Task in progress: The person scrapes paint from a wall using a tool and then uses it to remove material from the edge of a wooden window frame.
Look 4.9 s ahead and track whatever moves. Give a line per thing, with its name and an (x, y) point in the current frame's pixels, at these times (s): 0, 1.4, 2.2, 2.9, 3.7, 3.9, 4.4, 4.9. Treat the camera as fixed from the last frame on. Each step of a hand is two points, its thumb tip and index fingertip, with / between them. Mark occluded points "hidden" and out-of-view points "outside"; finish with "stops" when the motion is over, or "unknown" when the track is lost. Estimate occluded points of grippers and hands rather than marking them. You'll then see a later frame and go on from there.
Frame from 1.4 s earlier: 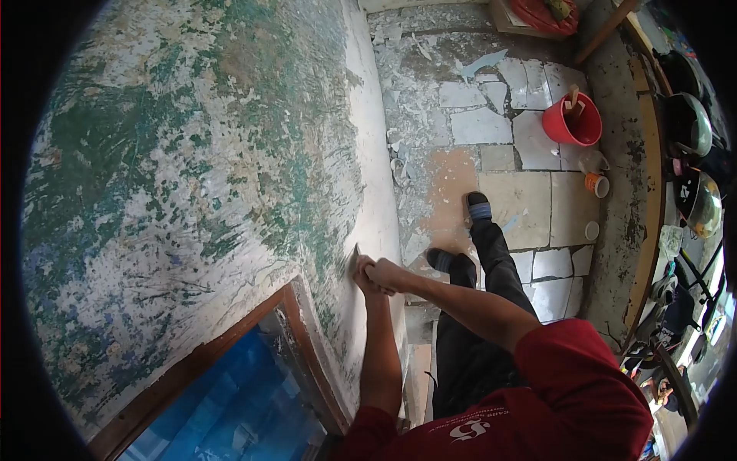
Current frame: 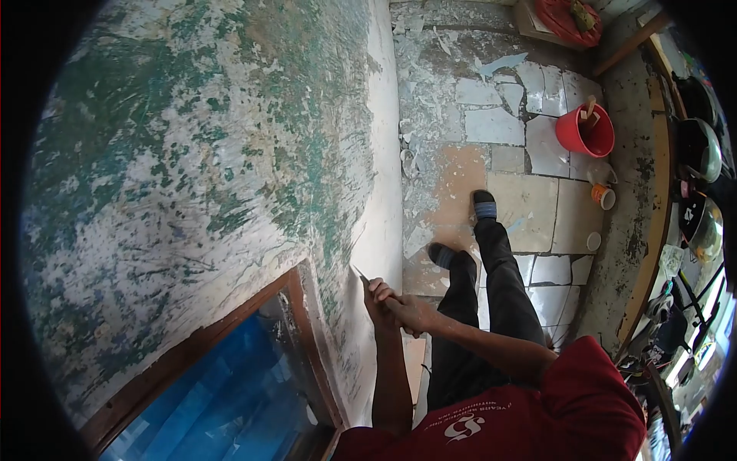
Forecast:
metal paint scraper: (364, 280) (358, 261) (362, 252) (360, 255) (359, 252) (360, 242) (357, 251) (360, 255)
left hand: (364, 280)/(371, 289) (362, 264)/(364, 272) (365, 255)/(368, 264) (363, 257)/(366, 266) (367, 255)/(368, 266) (368, 251)/(371, 261) (361, 262)/(367, 268) (367, 255)/(367, 265)
right hand: (389, 298)/(399, 321) (376, 279)/(395, 305) (383, 268)/(395, 291) (381, 269)/(396, 290) (380, 271)/(384, 282) (375, 270)/(382, 279) (375, 279)/(375, 281) (379, 272)/(379, 285)

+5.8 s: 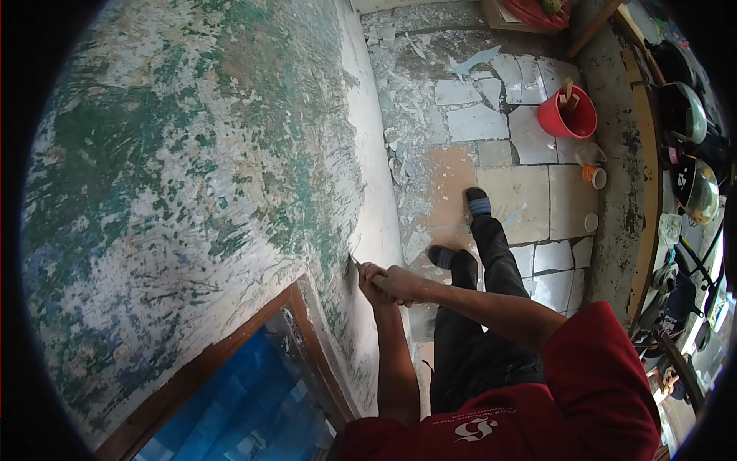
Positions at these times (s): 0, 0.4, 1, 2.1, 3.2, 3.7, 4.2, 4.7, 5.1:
metal paint scraper: (356, 263) (353, 260) (353, 256) (353, 259) (355, 242) (357, 256) (356, 248) (356, 259) (359, 256)
left hand: (365, 261)/(368, 272) (362, 265)/(363, 275) (363, 266)/(365, 273) (358, 263)/(362, 272) (361, 250)/(361, 258) (364, 260)/(364, 267) (361, 256)/(361, 261) (363, 261)/(364, 268) (365, 261)/(366, 266)
right hand: (375, 274)/(386, 291) (371, 276)/(383, 292) (372, 272)/(385, 288) (371, 271)/(385, 289) (372, 259)/(384, 277) (378, 268)/(393, 286) stops

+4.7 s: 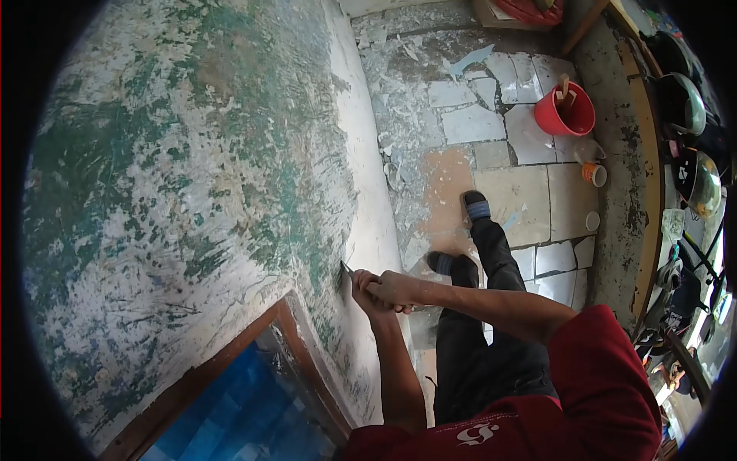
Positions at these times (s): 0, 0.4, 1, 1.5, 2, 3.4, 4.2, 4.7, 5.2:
metal paint scraper: (348, 271) (351, 268) (354, 262) (354, 263) (359, 247) (364, 226) (368, 214) (367, 220) (428, 275)
left hand: (356, 272)/(358, 280) (359, 272)/(360, 278) (362, 271)/(360, 276) (359, 270)/(359, 275) (362, 257)/(361, 263) (368, 238)/(366, 241) (373, 223)/(370, 226) (371, 227)/(369, 231) (409, 277)/(418, 277)
right hand: (369, 282)/(385, 298) (369, 278)/(385, 296) (372, 279)/(378, 295) (372, 280)/(375, 291) (376, 264)/(377, 277) (380, 240)/(376, 249) (385, 226)/(385, 238) (381, 226)/(386, 242) (424, 283)/(436, 304)

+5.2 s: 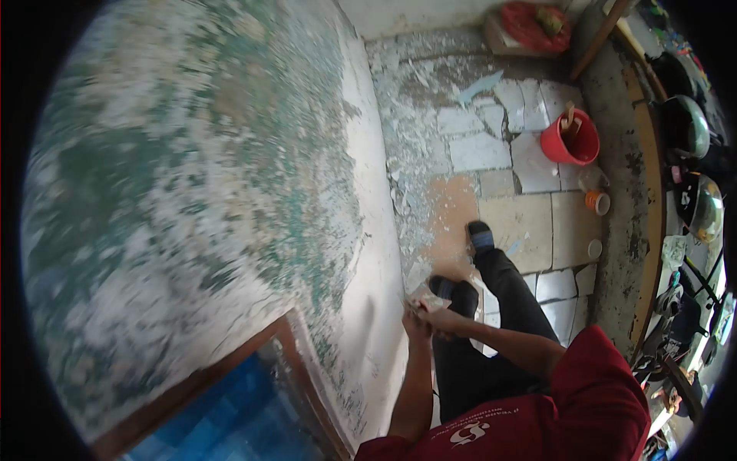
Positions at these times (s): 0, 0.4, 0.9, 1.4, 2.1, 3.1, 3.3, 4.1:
metal paint scraper: (424, 301) (402, 348) (399, 301) (361, 253) (365, 232) (370, 239) (372, 237) (367, 233)
left hand: (406, 301)/(415, 302) (384, 337)/(405, 341) (402, 304)/(418, 304) (369, 257)/(379, 260) (368, 236)/(376, 234) (374, 241)/(384, 245) (377, 242)/(383, 246) (365, 238)/(381, 237)
right hand: (419, 308)/(430, 329) (425, 370)/(440, 376) (413, 311)/(421, 319) (367, 252)/(375, 269) (371, 234)/(380, 247) (377, 240)/(387, 254) (376, 242)/(383, 255) (373, 238)/(381, 248)

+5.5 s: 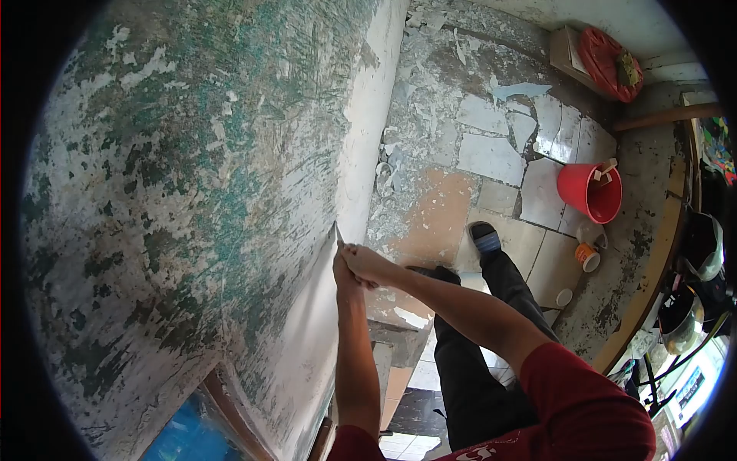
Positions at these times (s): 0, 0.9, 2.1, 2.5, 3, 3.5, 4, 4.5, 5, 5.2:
metal paint scraper: (340, 237) (342, 233) (300, 317) (300, 300) (298, 307) (305, 298) (305, 297) (309, 302) (311, 292) (307, 295)
left hand: (340, 240)/(352, 251) (345, 238)/(362, 247) (304, 311)/(305, 317) (304, 300)/(305, 309) (310, 305)/(308, 310) (315, 304)/(311, 310) (313, 300)/(310, 306) stops
right hand: (347, 248)/(352, 266) (355, 244)/(366, 271) (312, 358)/(316, 364) (311, 347)/(319, 353) (311, 355)/(318, 360) (319, 347)/(324, 350) (317, 344)/(325, 350) (329, 348)/(332, 348) (327, 339)/(326, 333) (321, 346)/(324, 344)

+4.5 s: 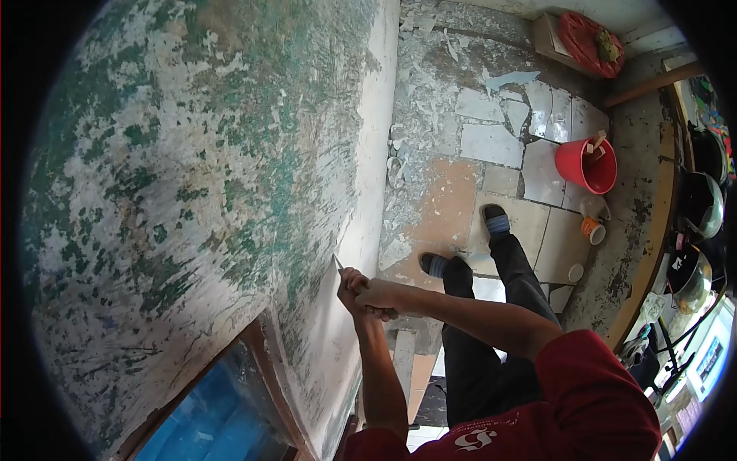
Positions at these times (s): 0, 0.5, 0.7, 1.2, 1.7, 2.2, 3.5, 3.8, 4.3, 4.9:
metal paint scraper: (340, 266) (341, 258) (338, 259) (339, 258) (346, 242) (345, 236) (341, 321) (328, 344) (326, 316) (325, 299)
left hand: (347, 269)/(344, 273) (347, 266)/(344, 272) (344, 266)/(343, 273) (343, 260)/(343, 266) (348, 246)/(349, 253) (349, 240)/(348, 244) (340, 321)/(346, 328) (327, 342)/(334, 343) (329, 316)/(331, 322) (328, 302)/(328, 308)
right hand: (360, 301)/(363, 302) (357, 297)/(356, 294) (354, 298)/(356, 298) (354, 291)/(360, 293) (360, 278)/(366, 280) (358, 269)/(363, 272) (362, 342)/(366, 361) (352, 366)/(349, 385) (351, 342)/(353, 361) (344, 324)/(347, 347)

